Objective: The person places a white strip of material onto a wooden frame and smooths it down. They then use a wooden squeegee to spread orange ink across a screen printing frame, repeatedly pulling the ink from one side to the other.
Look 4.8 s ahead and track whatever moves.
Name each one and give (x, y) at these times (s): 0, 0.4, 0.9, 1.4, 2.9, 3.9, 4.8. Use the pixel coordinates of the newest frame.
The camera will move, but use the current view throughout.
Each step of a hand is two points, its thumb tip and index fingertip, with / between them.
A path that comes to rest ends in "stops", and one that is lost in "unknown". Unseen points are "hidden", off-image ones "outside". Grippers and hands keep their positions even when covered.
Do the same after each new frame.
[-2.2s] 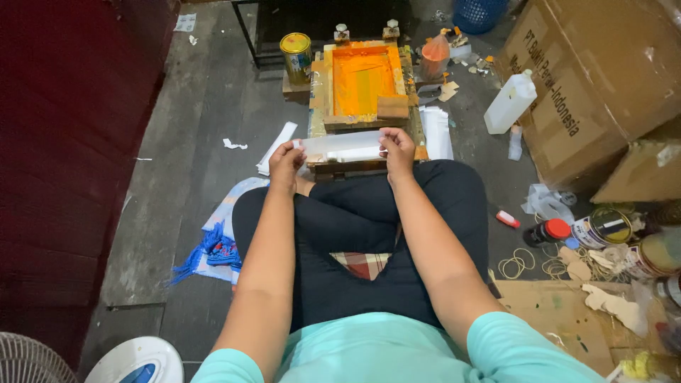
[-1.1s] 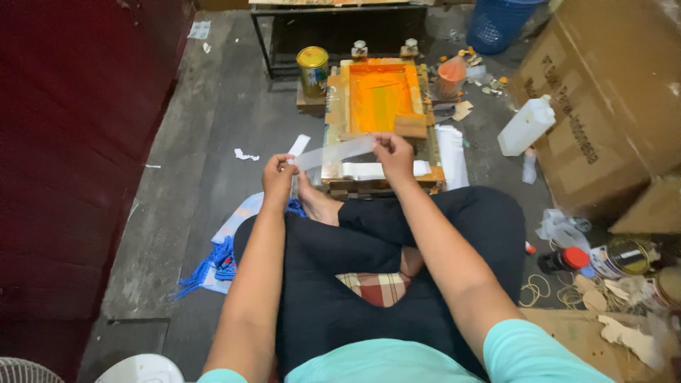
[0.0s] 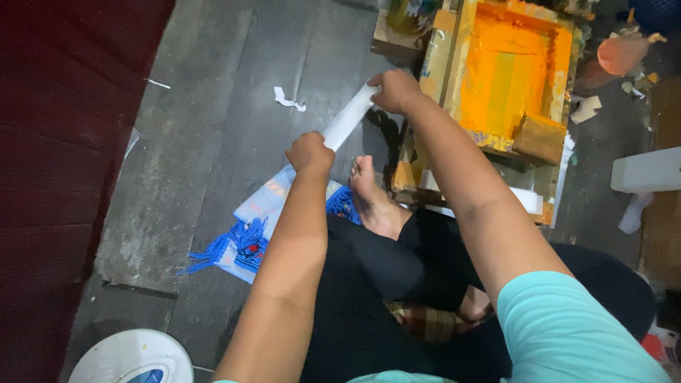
translucent white strip: (345, 121) (342, 128) (342, 131) (354, 123) (373, 126) stops
left hand: (321, 151)/(322, 142) (332, 157)/(321, 136) (328, 159)/(321, 144) (346, 150)/(325, 120) (455, 199)/(453, 171) (445, 195)/(450, 172) (444, 192)/(451, 169)
right hand: (374, 94)/(370, 84) (375, 110)/(368, 87) (369, 117)/(365, 94) (405, 159)/(394, 123) (511, 213)/(508, 184) (514, 212)/(510, 187) (517, 212)/(514, 188)

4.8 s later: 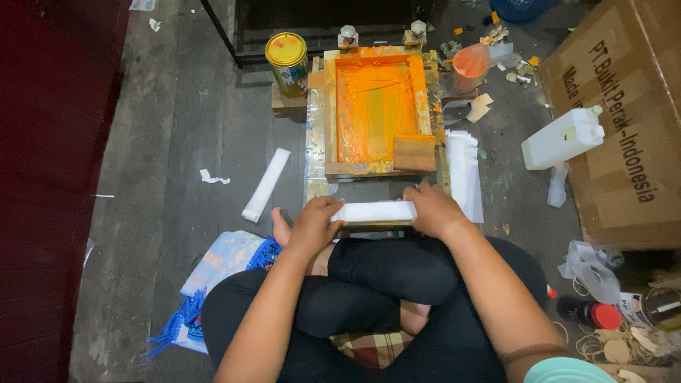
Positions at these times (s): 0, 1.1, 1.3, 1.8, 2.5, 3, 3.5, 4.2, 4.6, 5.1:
translucent white strip: (373, 211) (373, 211) (373, 211) (371, 211) (372, 212) (372, 211) (372, 211) (377, 206) (376, 197) (375, 181)
left hand: (343, 223)/(344, 201) (343, 223)/(342, 206) (340, 222)/(341, 206) (338, 219)/(340, 200) (340, 224)/(341, 203) (342, 224)/(343, 198) (343, 225)/(342, 201) (346, 218)/(340, 196) (338, 206)/(331, 181) (326, 196)/(311, 168)
right hand: (415, 222)/(409, 201) (412, 221)/(404, 201) (411, 222)/(404, 202) (408, 222)/(402, 202) (408, 222)/(399, 203) (409, 221)/(400, 203) (409, 221)/(402, 199) (406, 218)/(404, 197) (405, 207)/(402, 184) (405, 184)/(422, 151)

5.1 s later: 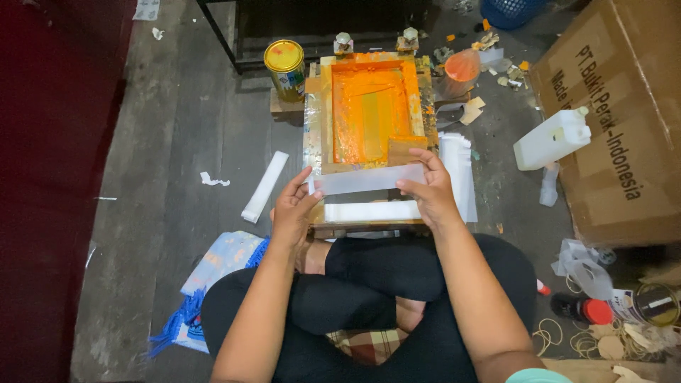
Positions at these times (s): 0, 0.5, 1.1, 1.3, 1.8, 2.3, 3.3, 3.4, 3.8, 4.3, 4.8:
translucent white strip: (367, 180) (368, 174) (380, 182) (386, 187) (398, 194) (387, 188) (340, 176) (340, 175) (333, 178) (315, 200) (322, 194)
left hand: (321, 194)/(307, 168) (318, 188)/(303, 163) (329, 194)/(320, 174) (335, 196)/(325, 176) (349, 205)/(340, 182) (337, 197)/(328, 175) (289, 184)/(280, 165) (290, 183)/(279, 163) (308, 187)/(302, 163) (344, 199)/(343, 180) (334, 192)/(333, 179)
right hand: (396, 182)/(412, 150) (399, 176)/(407, 155) (374, 192)/(375, 171) (365, 196)/(365, 180) (359, 198)/(356, 185) (371, 188)/(369, 172) (392, 170)/(385, 161) (392, 170)/(386, 161) (388, 174)/(383, 167) (363, 193)/(358, 182) (372, 188)/(368, 177)

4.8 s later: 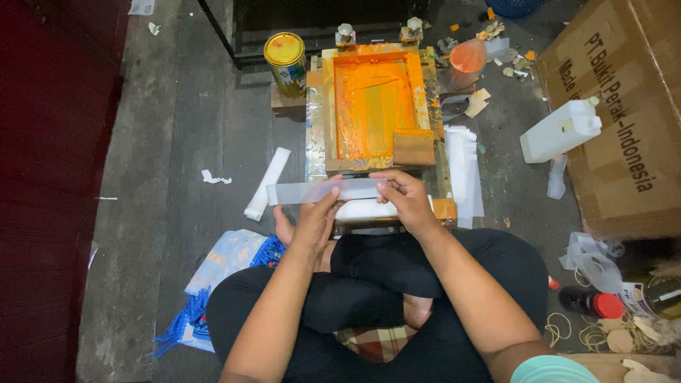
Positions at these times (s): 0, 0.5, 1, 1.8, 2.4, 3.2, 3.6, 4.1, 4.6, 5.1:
translucent white strip: (327, 191) (336, 184) (345, 177) (352, 171) (357, 171) (360, 170) (362, 167) (379, 174) (404, 186) (409, 191)
left hand: (339, 189)/(338, 176) (330, 185)/(329, 172) (318, 182)/(317, 169) (303, 176)/(300, 167) (304, 177)/(301, 173) (299, 181)/(303, 169) (311, 181)/(306, 167) (322, 185)/(317, 172) (352, 199)/(347, 181) (361, 207)/(357, 186)
right hand: (379, 184)/(374, 174) (390, 176)/(387, 166) (401, 169)/(398, 161) (406, 165)/(404, 157) (406, 168)/(404, 160) (421, 177)/(411, 162) (412, 167)/(412, 155) (389, 181)/(388, 160) (372, 191)/(367, 176) (367, 195)/(362, 182)

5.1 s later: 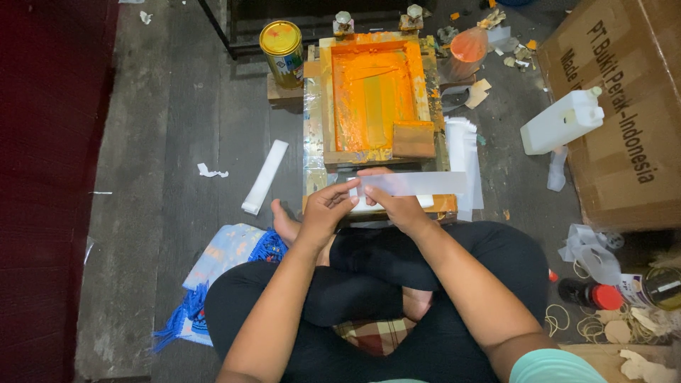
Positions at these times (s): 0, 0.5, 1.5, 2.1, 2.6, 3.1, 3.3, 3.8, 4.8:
translucent white strip: (409, 184) (404, 179) (367, 174) (347, 171) (344, 170) (338, 175) (331, 184) (325, 191) (342, 177)
left hand: (359, 200)/(356, 179) (356, 192)/(350, 177) (318, 174)/(311, 168) (299, 171)/(281, 162) (296, 170)/(277, 157) (321, 178)/(313, 156) (345, 186)/(340, 164) (349, 189)/(350, 174) (322, 179)/(319, 165)
right hand: (366, 188)/(361, 174) (369, 186)/(363, 172) (381, 177)/(377, 162) (388, 170)/(384, 157) (391, 170)/(385, 157) (388, 172)/(382, 161) (379, 179)/(373, 167) (370, 188)/(364, 177) (391, 173)/(386, 162)

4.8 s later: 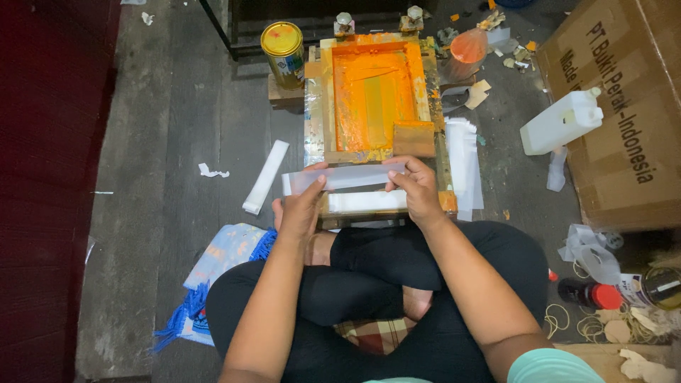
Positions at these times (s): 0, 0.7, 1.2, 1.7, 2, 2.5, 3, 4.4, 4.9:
translucent white strip: (343, 177) (353, 170) (355, 170) (358, 173) (360, 174) (367, 170) (383, 159) (367, 192) (371, 183)
orange-inked screen printing frame: (376, 100) (376, 100) (376, 100) (376, 100) (376, 100) (376, 100) (376, 100) (376, 101) (380, 78)
wooden squeegee: (414, 139) (414, 139) (414, 139) (414, 139) (414, 139) (414, 139) (414, 139) (410, 142) (425, 97)
left hand: (322, 179)/(320, 165) (314, 173)/(313, 159) (315, 173)/(313, 160) (319, 173)/(318, 162) (320, 174)/(319, 164) (327, 176)/(323, 165) (349, 192)/(344, 181) (354, 220)/(353, 201) (364, 199)/(364, 183)
right hand: (391, 173)/(386, 162) (400, 165)/(396, 155) (397, 167)/(395, 159) (377, 181)/(381, 181) (377, 187)/(381, 194) (381, 176)/(384, 178) (393, 158)/(397, 161) (398, 163)/(395, 128) (404, 128)/(413, 103)

